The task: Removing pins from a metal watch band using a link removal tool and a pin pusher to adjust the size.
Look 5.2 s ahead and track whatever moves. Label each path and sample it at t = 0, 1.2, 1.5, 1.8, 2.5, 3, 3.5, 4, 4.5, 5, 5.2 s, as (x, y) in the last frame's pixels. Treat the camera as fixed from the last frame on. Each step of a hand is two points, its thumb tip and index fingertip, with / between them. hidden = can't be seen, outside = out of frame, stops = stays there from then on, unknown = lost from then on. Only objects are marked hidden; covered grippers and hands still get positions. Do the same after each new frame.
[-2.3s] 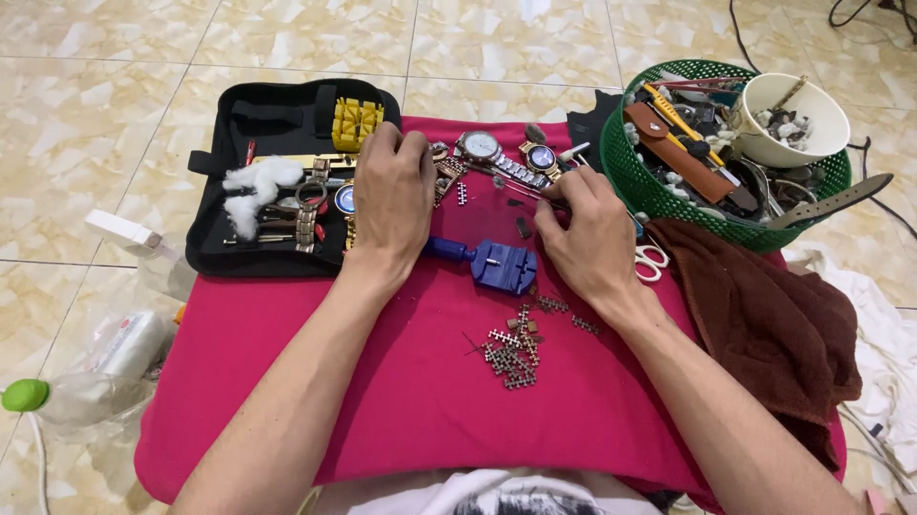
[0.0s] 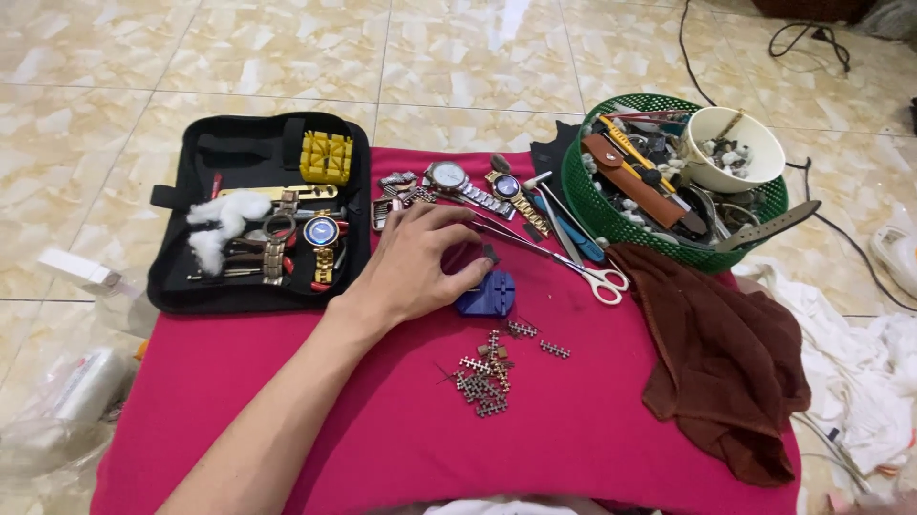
blue link removal tool: (481, 293) (481, 293) (481, 293) (469, 287) (453, 251) (450, 247) (450, 246) (471, 244) (448, 252) (449, 237) (450, 235)
metal tweezers: (513, 237) (480, 231) (486, 218) (487, 231) (493, 222) (498, 217) (497, 226) (506, 215) (487, 224) (487, 242) (490, 254)
left hand: (484, 266)/(478, 248) (432, 217)/(447, 205) (442, 217)/(446, 204) (476, 305)/(458, 268) (469, 280)/(437, 230) (466, 274)/(441, 227) (461, 274)/(438, 226) (490, 267)/(480, 204) (460, 275)/(444, 234) (466, 265)/(441, 221) (464, 264)/(438, 224)
right hand: outside (495, 235)/(492, 222) (500, 226)/(495, 219) (510, 222)/(500, 202) (509, 241)/(502, 229) (514, 231)/(501, 229) (519, 242)/(510, 213) (532, 223)/(517, 206) (506, 229)/(497, 216) (504, 247)/(498, 239) (507, 260)/(505, 253)

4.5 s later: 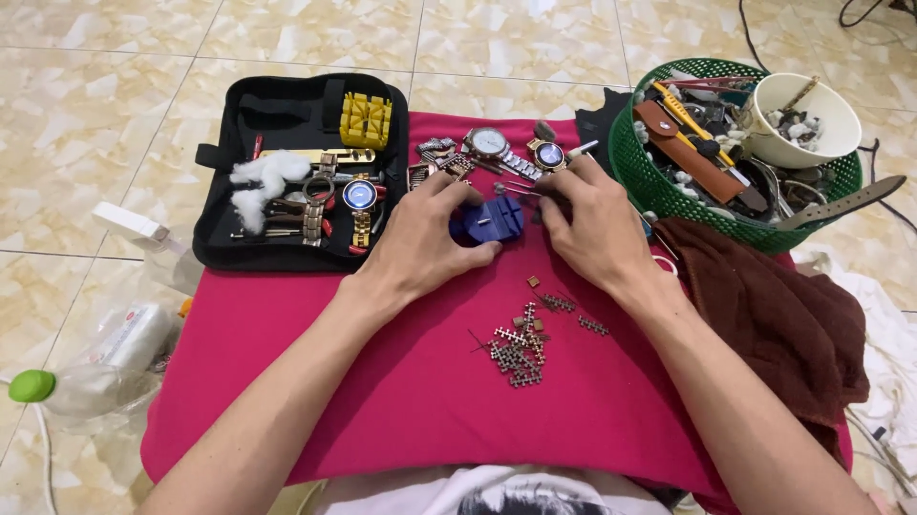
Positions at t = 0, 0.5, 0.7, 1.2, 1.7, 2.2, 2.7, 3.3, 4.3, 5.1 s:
blue link removal tool: (487, 220) (489, 206) stops
metal tweezers: (529, 193) (529, 212) (532, 224) (527, 221) (520, 227) (527, 229) (525, 235) (512, 209) (522, 217) (521, 216)
left hand: (497, 247)/(482, 203) (503, 236)/(480, 190) (501, 235)/(477, 193) (504, 235)/(473, 197) (503, 236)/(489, 192) (506, 236)/(491, 209) (502, 234)/(481, 189) (502, 235)/(472, 171) (481, 223)/(471, 187) (483, 228)/(479, 177)
right hand: (547, 201)/(537, 188) (544, 220)/(539, 211) (546, 233)/(545, 225) (540, 234)/(538, 228) (531, 237)/(531, 232) (532, 240)/(534, 228) (526, 242)/(538, 241) (513, 215)/(521, 213) (520, 221)/(527, 224) (520, 222)/(527, 223)

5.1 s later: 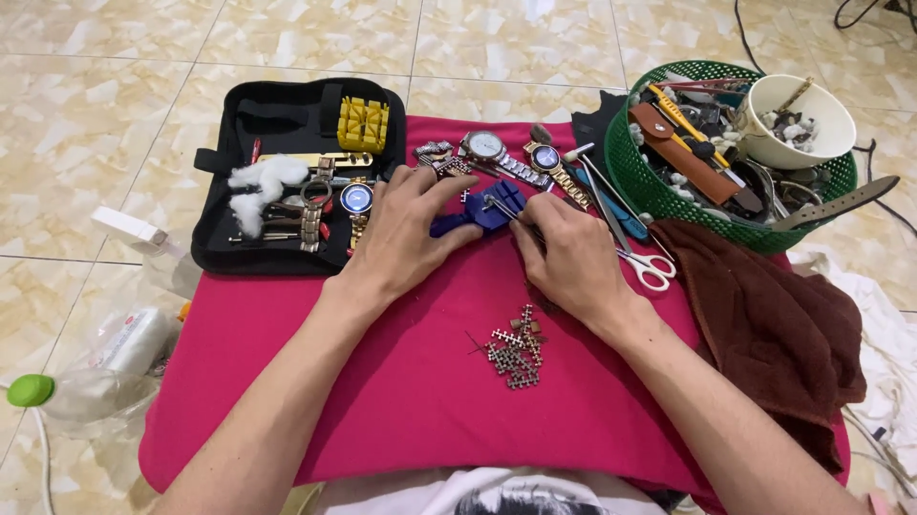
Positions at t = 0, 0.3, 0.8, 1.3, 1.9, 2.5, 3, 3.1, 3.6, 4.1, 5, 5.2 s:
metal tweezers: (517, 219) (518, 222) (521, 215) (511, 213) (516, 221) (506, 217) (519, 220) (522, 229) (526, 238) (509, 208) (526, 220) (511, 208)
left hand: (479, 231)/(475, 181) (491, 243)/(465, 196) (495, 238)/(487, 204) (502, 235)/(469, 199) (495, 236)/(466, 200) stops
right hand: (516, 225)/(523, 225) (517, 227)/(526, 230) (521, 223)/(531, 218) (511, 219)/(517, 222) (518, 227)/(525, 229) (508, 222)/(513, 220) (524, 226)/(531, 225) (525, 235)/(531, 236) (530, 249)/(537, 246) (513, 212)/(520, 216) (529, 227)/(538, 228) (511, 210)/(519, 210)

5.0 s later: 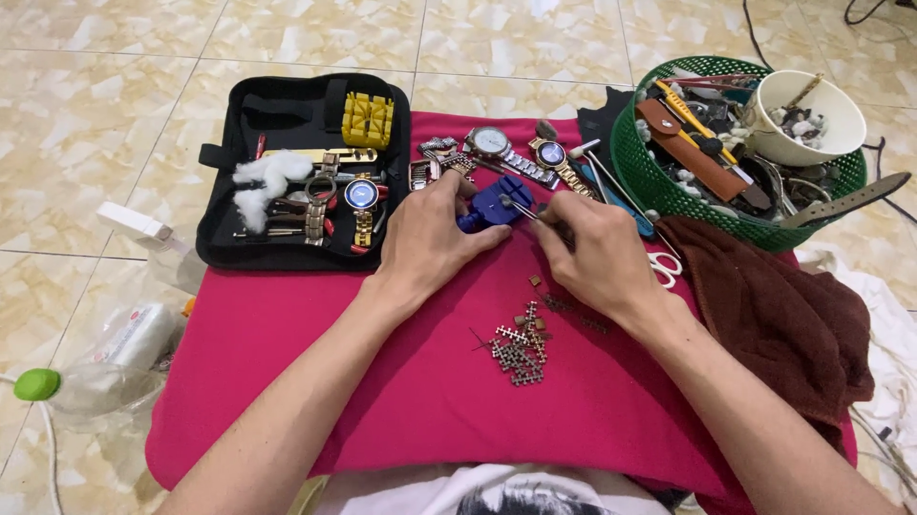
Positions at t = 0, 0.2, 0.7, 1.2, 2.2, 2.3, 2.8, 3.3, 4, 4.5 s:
metal tweezers: (532, 216) (517, 204) (516, 203) (534, 222) (518, 204) (520, 206) (545, 233) (541, 226) (531, 221) (521, 207)
left hand: (502, 234)/(475, 198) (500, 235)/(475, 199) (503, 235)/(474, 198) (512, 235)/(475, 198) (508, 237)/(473, 200) (509, 236)/(474, 200) (511, 236)/(474, 200) (510, 236)/(473, 200) (511, 237)/(472, 198) (510, 234)/(492, 185)
right hand: (535, 224)/(544, 225) (517, 206)/(525, 206) (519, 208)/(526, 211) (536, 229)/(546, 230) (518, 207)/(531, 210) (521, 212)/(533, 213) (551, 239)/(557, 245) (547, 234)/(555, 237) (533, 228)/(547, 238) (525, 220)/(535, 223)

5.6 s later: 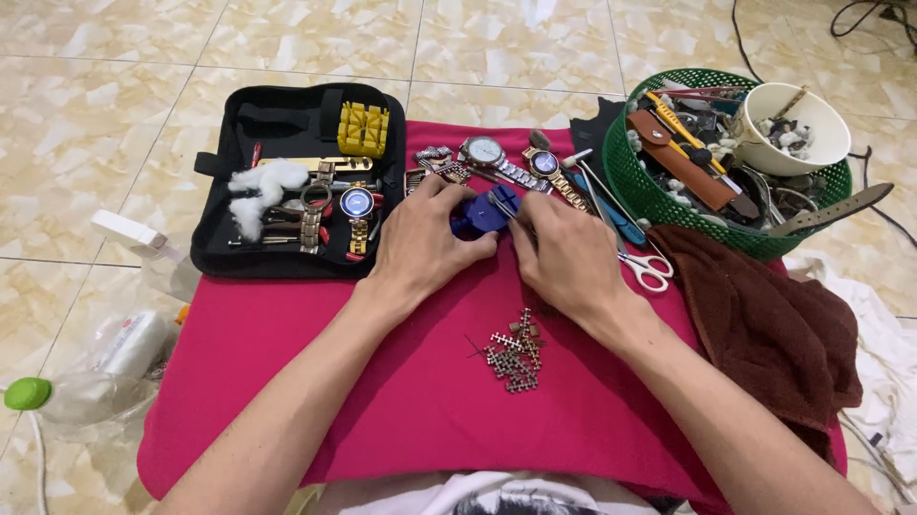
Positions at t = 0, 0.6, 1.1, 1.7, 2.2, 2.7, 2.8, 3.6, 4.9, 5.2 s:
metal tweezers: (510, 213) (518, 229) (522, 239) (514, 222) (515, 226) (518, 228) (519, 228) (532, 245) (522, 234) (537, 234)
right hand: (511, 224)/(524, 224) (521, 238)/(534, 237) (526, 248)/(537, 248) (515, 228)/(529, 234) (518, 236)/(534, 243) (524, 242)/(538, 245) (523, 241)/(539, 245) (534, 258)/(547, 264) (521, 243)/(537, 245) (539, 243)/(551, 247)

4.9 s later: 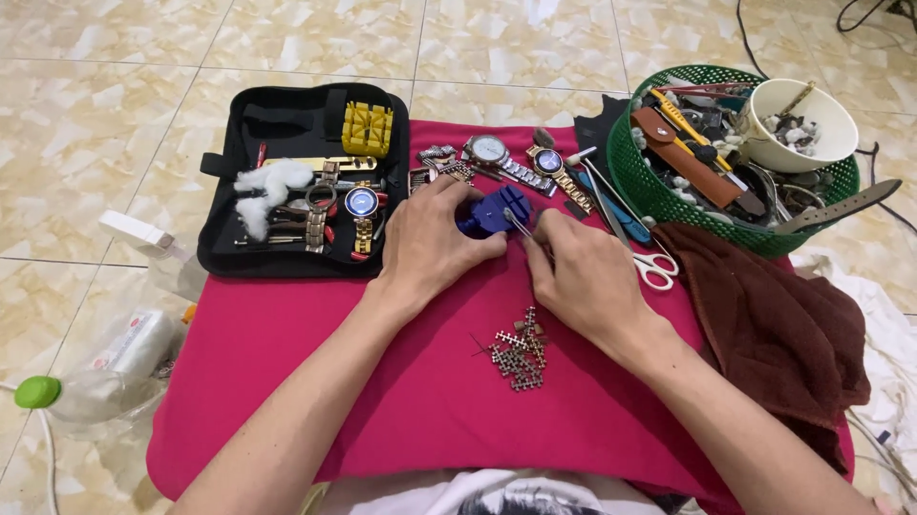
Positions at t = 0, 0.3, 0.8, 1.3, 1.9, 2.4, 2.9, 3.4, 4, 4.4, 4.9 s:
metal tweezers: (526, 233) (541, 232) (536, 237) (509, 207) (542, 239) (538, 239) (514, 206) (515, 213) (541, 240) (526, 227) (508, 204)
right hand: (525, 242)/(541, 244) (543, 242)/(555, 246) (541, 243)/(550, 247) (509, 210)/(524, 217) (549, 248)/(556, 254) (540, 246)/(549, 251) (519, 208)/(526, 217) (517, 221)/(529, 227) (546, 252)/(554, 255) (528, 235)/(540, 242) (511, 214)/(523, 220)

